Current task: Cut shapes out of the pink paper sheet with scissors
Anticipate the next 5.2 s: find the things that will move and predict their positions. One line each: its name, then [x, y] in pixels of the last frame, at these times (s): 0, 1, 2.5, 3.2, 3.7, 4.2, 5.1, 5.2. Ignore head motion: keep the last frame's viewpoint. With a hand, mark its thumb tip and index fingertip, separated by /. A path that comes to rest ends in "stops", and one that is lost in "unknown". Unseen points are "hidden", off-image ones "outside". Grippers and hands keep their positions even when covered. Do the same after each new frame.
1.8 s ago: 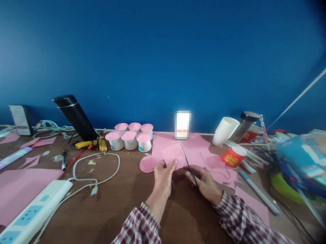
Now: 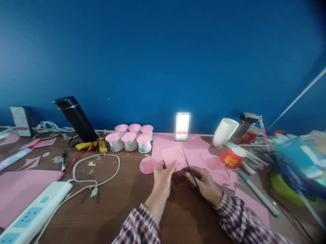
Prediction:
black-handled scissors: [190, 169] [190, 169] [204, 160] [208, 157] [212, 155] [207, 156] [202, 160] [198, 161]
small pink paper piece: [174, 157] [174, 157] [181, 163] [181, 174] [186, 156] [187, 159] [180, 158] [179, 155]
left hand: [178, 160]/[175, 159] [176, 160]/[174, 159] [183, 166]/[179, 163] [182, 178]/[179, 168] [185, 160]/[179, 157] [186, 160]/[185, 160] [188, 165]/[185, 168] [186, 163]/[184, 165]
right hand: [186, 173]/[182, 171] [185, 173]/[182, 173] [196, 162]/[198, 153] [202, 158]/[202, 151] [204, 156]/[205, 148] [199, 159]/[201, 150] [194, 163]/[197, 155] [192, 165]/[194, 157]

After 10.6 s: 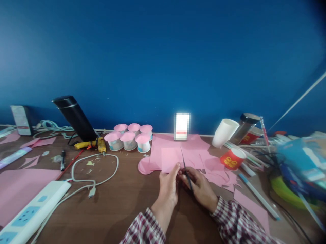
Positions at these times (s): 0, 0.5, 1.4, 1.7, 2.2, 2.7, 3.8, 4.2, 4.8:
black-handled scissors: [185, 169] [186, 171] [185, 172] [185, 171] [185, 172] [186, 172] [189, 169] [194, 166] [192, 166]
right hand: [181, 176]/[179, 176] [181, 176]/[179, 174] [181, 177]/[178, 174] [181, 176]/[178, 173] [181, 176]/[178, 174] [181, 176]/[178, 174] [184, 173]/[182, 170] [186, 171]/[188, 161] [187, 169]/[187, 165]

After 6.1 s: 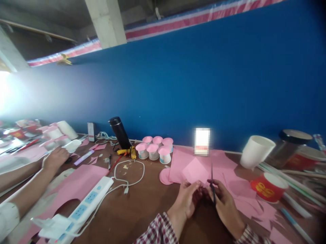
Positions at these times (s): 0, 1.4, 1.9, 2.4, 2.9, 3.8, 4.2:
black-handled scissors: [212, 184] [207, 189] stops
right hand: [206, 187]/[207, 180] [201, 196]/[199, 188] stops

